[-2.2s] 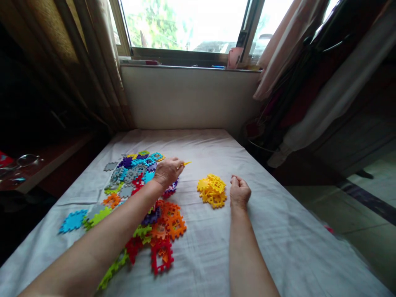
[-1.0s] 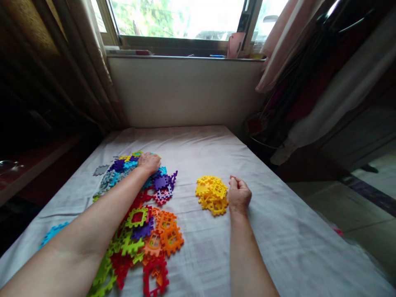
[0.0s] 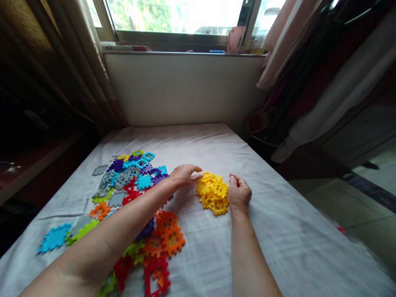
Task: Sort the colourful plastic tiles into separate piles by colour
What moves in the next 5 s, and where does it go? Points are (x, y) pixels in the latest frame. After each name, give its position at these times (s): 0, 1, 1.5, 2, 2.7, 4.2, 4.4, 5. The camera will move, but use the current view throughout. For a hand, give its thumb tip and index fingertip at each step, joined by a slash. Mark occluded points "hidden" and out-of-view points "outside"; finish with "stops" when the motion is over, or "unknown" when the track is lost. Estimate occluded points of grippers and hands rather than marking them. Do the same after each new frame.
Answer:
yellow plastic tile: (124, 158) (123, 155) (200, 174) (201, 176) hidden hidden hidden hidden
pile of yellow tiles: (213, 193) (213, 193) (213, 193) (213, 193) (213, 193) (205, 187) (205, 181) (209, 159)
pile of mixed-colour tiles: (127, 206) (127, 206) (127, 206) (127, 206) (100, 244) (126, 208) stops
left hand: (198, 174)/(198, 171) (125, 154)/(125, 150) (197, 169)/(200, 167) (165, 194)/(168, 185) (81, 295)/(84, 241) (81, 226)/(86, 208) (83, 225)/(89, 208) (86, 226)/(91, 211)
right hand: (232, 177)/(228, 175) (230, 177)/(227, 176) (231, 177)/(226, 175) (233, 176)/(229, 174) (148, 287)/(151, 229) (196, 199)/(195, 184) (199, 193)/(198, 179) (207, 160)/(211, 157)

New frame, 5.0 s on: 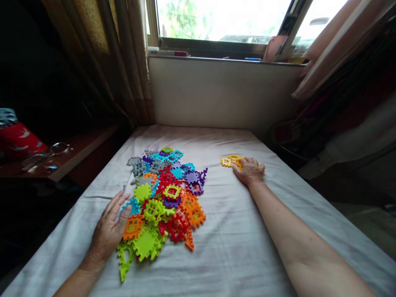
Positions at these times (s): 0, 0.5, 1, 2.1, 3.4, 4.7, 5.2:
pile of yellow tiles: (237, 163) (245, 166) (248, 169) stops
orange square tile: (196, 216) (196, 216) (196, 216) (208, 216) (209, 214) stops
right hand: (235, 164)/(238, 162) (229, 166)/(229, 164) (214, 185)/(210, 179) (205, 220)/(207, 206) (206, 214)/(209, 203) (209, 214)/(212, 202) (209, 215)/(213, 202)

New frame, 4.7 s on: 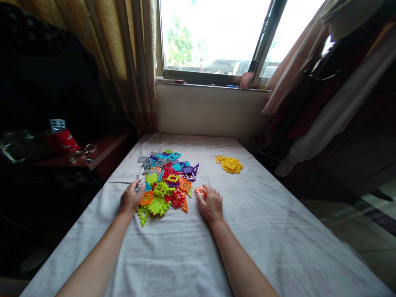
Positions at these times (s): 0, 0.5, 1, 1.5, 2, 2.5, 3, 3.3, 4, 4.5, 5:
orange square tile: (200, 192) (201, 193) (201, 192) (201, 192) (200, 192) (200, 192) (200, 193) (200, 193) (200, 193) (200, 194) (214, 189)
right hand: (199, 193)/(202, 186) (199, 193)/(203, 186) (199, 193)/(203, 186) (199, 194)/(203, 186) (199, 193)/(203, 186) (198, 193)/(202, 186) (199, 193)/(202, 186) (199, 194)/(202, 186) (199, 194)/(202, 186) (199, 197)/(202, 187) (214, 192)/(218, 185)

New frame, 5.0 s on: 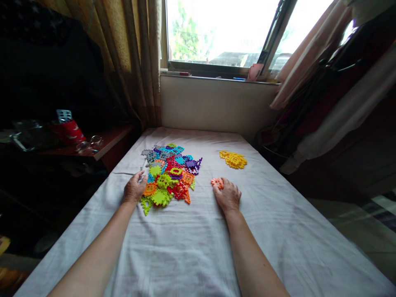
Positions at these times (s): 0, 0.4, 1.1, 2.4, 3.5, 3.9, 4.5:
orange square tile: (187, 178) (187, 178) (219, 178) hidden (223, 180) (223, 180) hidden
orange triangular tile: (187, 198) (187, 198) (187, 198) (212, 182) hidden hidden hidden
orange plastic tile: hidden hidden hidden (185, 183) (181, 187) (188, 183) (218, 181)
left hand: (146, 176)/(144, 172) (145, 176)/(144, 172) (145, 175)/(144, 171) (144, 176)/(143, 172) (171, 193)/(172, 187) (163, 188)/(162, 193) (147, 179)/(148, 182)
right hand: (216, 186)/(221, 180) (198, 184)/(196, 176) (222, 178)/(221, 175) (214, 187)/(215, 183) (182, 190)/(179, 186) (193, 184)/(191, 184) (223, 177)/(223, 174)

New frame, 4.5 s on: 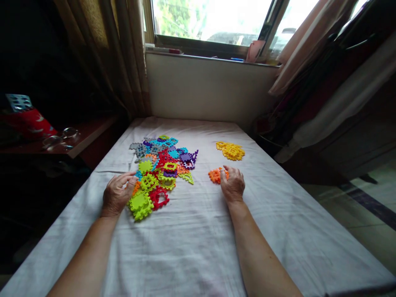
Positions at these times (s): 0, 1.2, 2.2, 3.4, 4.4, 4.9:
orange plastic tile: (183, 170) (223, 170) (223, 175) stops
orange plastic tile: hidden hidden hidden (195, 168) (220, 174) (220, 174)
lime green triangular tile: (187, 177) (187, 177) (187, 177) (187, 177) (181, 194) (179, 193)
right hand: (221, 171)/(221, 167) (218, 173)/(220, 170) (156, 188)/(157, 174) (194, 174)/(193, 173) (178, 194)/(180, 187) (169, 187)/(171, 181)

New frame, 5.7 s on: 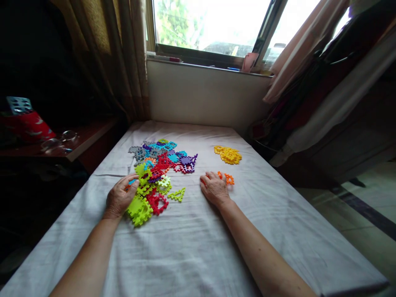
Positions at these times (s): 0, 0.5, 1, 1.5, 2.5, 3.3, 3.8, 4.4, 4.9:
orange plastic tile: (199, 182) (215, 179) stops
orange plastic tile: hidden hidden (167, 170) (176, 176) (227, 178) hidden hidden hidden hidden
orange plastic tile: (150, 161) (150, 161) (150, 161) (150, 161) (150, 161) (145, 161) (147, 160) (223, 175) (223, 179)
left hand: (137, 182)/(138, 178) (120, 177)/(124, 174) (122, 176)/(126, 174) (124, 176)/(127, 174) (126, 177)/(128, 175) (128, 177)/(130, 176) (128, 177)/(131, 175) (118, 177)/(122, 174) (108, 173)/(124, 169)
right hand: (201, 183)/(200, 180) (179, 176)/(175, 176) (168, 173)/(166, 173) (180, 178)/(180, 179) (226, 174)/(224, 175) (149, 163)/(149, 163) (154, 161)/(153, 160) (218, 172)/(216, 170) (147, 188)/(145, 187)

